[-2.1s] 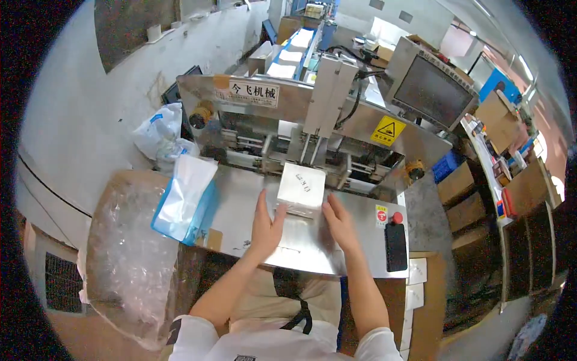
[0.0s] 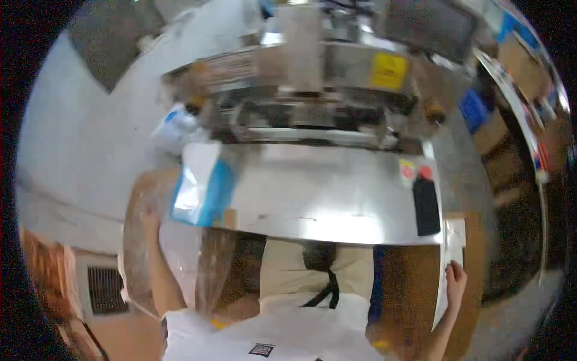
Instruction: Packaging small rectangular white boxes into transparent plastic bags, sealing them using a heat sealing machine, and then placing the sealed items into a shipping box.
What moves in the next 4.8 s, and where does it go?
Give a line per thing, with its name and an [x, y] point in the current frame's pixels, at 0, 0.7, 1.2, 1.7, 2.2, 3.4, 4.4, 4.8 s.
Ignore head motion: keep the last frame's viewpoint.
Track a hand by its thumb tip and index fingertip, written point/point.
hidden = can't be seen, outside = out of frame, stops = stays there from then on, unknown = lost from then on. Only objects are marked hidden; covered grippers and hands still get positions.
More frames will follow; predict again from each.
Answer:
transparent plastic bag: hidden [197, 151] [315, 261] [325, 254] [320, 203] [303, 162] [315, 156] [311, 156]
left hand: [155, 204]/[149, 198] [186, 147]/[185, 145] [309, 236]/[303, 240] [325, 251]/[334, 238] [299, 204]/[297, 201] [326, 211]/[312, 188] [309, 203]/[282, 182] [306, 198]/[279, 178]
right hand: [451, 268]/[453, 264] [446, 231]/[448, 222] [330, 234]/[337, 232] [337, 254]/[339, 249] [355, 210]/[355, 209] [329, 137]/[331, 119] [334, 123]/[340, 114] [348, 161]/[356, 150]

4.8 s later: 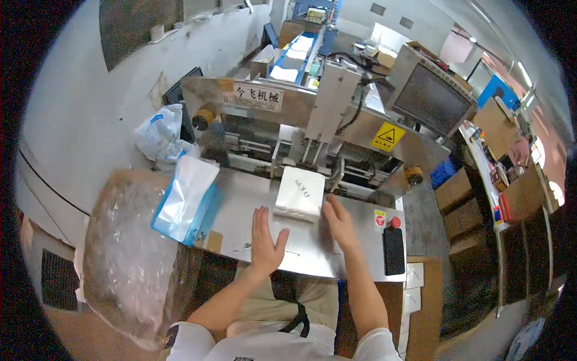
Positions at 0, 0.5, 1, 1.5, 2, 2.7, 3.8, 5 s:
white rectangular pack: [300, 193] [305, 193] [344, 264] [432, 319] [408, 319] hidden hidden hidden
transparent plastic bag: [300, 195] [304, 194] [342, 265] [431, 319] [408, 319] hidden hidden hidden
transparent plastic bag: hidden hidden hidden hidden hidden hidden [298, 253] [306, 234]
left hand: [290, 232]/[267, 210] [293, 186]/[289, 186] [311, 202]/[305, 190] [301, 177]/[294, 173] [307, 184]/[303, 182] [158, 189]/[153, 180] [288, 248]/[286, 243] [285, 228]/[282, 225]
right hand: [329, 204]/[335, 195] [311, 196]/[328, 186] [353, 268]/[365, 242] [431, 324]/[446, 313] [411, 320]/[418, 321] [430, 276]/[431, 271] [310, 258]/[314, 239] [329, 244]/[331, 242]

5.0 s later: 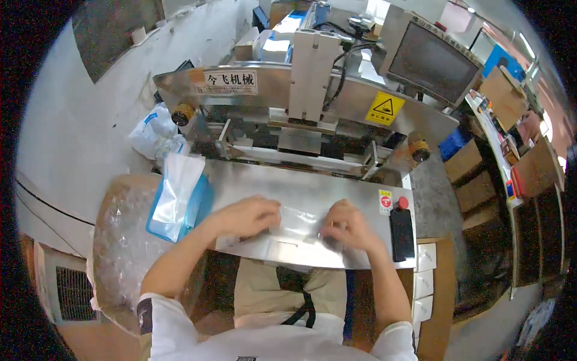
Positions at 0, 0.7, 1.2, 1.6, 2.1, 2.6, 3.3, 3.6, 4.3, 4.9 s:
white rectangular pack: hidden hidden hidden hidden [281, 174] [281, 174] [298, 210] [341, 270] [417, 337] [404, 339]
transparent plastic bag: [300, 225] [289, 178] [284, 180] [289, 181] [294, 175] [293, 180] [300, 201] [337, 260] [412, 337] [399, 340]
left hand: [278, 219]/[276, 216] [285, 142]/[281, 133] [304, 229]/[290, 207] [302, 231]/[288, 211] [287, 220]/[260, 198] [287, 219]/[261, 197] [270, 182]/[278, 193] [305, 194]/[301, 186] [303, 168]/[299, 164] [153, 174]/[152, 162]
right hand: [328, 234]/[331, 230] [302, 171]/[307, 150] [304, 164]/[312, 146] [307, 160]/[312, 143] [308, 149]/[313, 137] [328, 180]/[333, 168] [311, 194]/[323, 182] [350, 262]/[362, 228] [419, 338]/[426, 330] [408, 329]/[406, 330]

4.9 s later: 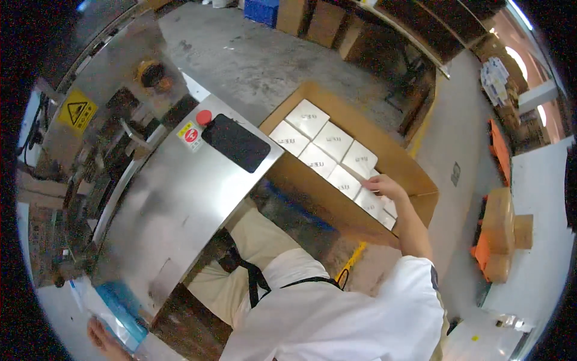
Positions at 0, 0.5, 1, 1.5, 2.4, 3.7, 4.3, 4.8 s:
transparent plastic bag: hidden hidden [108, 312] [167, 286] [188, 283] [136, 220] [122, 211] [123, 218]
left hand: [102, 325]/[95, 319] [112, 314]/[106, 308] [97, 308]/[100, 315] [156, 291]/[155, 283] [175, 295]/[172, 288] [123, 223]/[122, 220] [94, 199]/[98, 203] [149, 219]/[128, 214]
right hand: [368, 186]/[369, 186] [350, 146]/[354, 138] [308, 126]/[309, 117] [169, 276]/[153, 260] [203, 267]/[202, 263] [123, 178]/[124, 175] [126, 161]/[127, 160] [120, 191]/[114, 177]

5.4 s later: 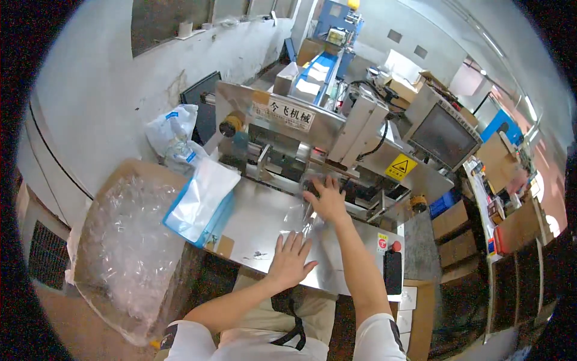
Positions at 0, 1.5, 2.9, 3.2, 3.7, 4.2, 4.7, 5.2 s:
white rectangular pack: hidden [313, 209] outside outside hidden hidden hidden hidden
transparent plastic bag: [302, 213] [313, 211] outside outside hidden hidden hidden hidden
transparent plastic bag: hidden hidden hidden hidden hidden [196, 182] [286, 229] [306, 297]
left hand: [319, 263]/[311, 240] [300, 211]/[284, 199] [301, 206]/[301, 203] [272, 204]/[272, 198] [161, 179]/[159, 172] [201, 168]/[190, 165] [294, 248]/[298, 241] [305, 279]/[294, 291]
right hand: [308, 196]/[317, 179] [333, 218]/[337, 217] outside/[429, 355] outside [397, 342]/[402, 340] [406, 302]/[409, 293] [343, 276]/[360, 252] [325, 289]/[327, 285]

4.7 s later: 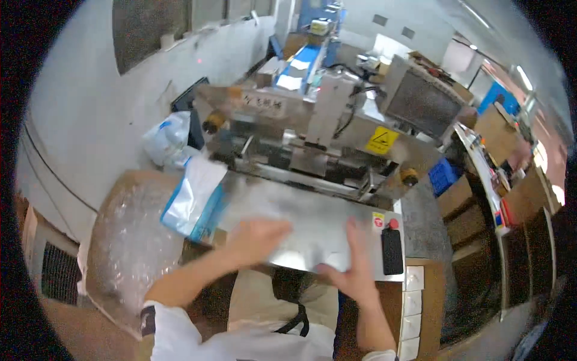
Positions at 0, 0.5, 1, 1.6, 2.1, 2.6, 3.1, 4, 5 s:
transparent plastic bag: [275, 214] [302, 282] [306, 288] [296, 306] [301, 215] [300, 194] [299, 198] [307, 198] [308, 198]
left hand: [283, 232]/[288, 225] [301, 264]/[292, 277] [308, 285]/[318, 270] [285, 299]/[281, 296] [292, 201]/[287, 201] [302, 172]/[301, 168] [312, 246]/[301, 224] [299, 236]/[275, 212] [298, 188]/[289, 186]
right hand: [336, 257]/[350, 232] [320, 272]/[322, 268] [314, 291]/[317, 286] [321, 313]/[321, 310] [327, 214]/[327, 215] [318, 182]/[320, 173] [314, 185]/[320, 170] [319, 170]/[326, 163] [322, 196]/[332, 194]

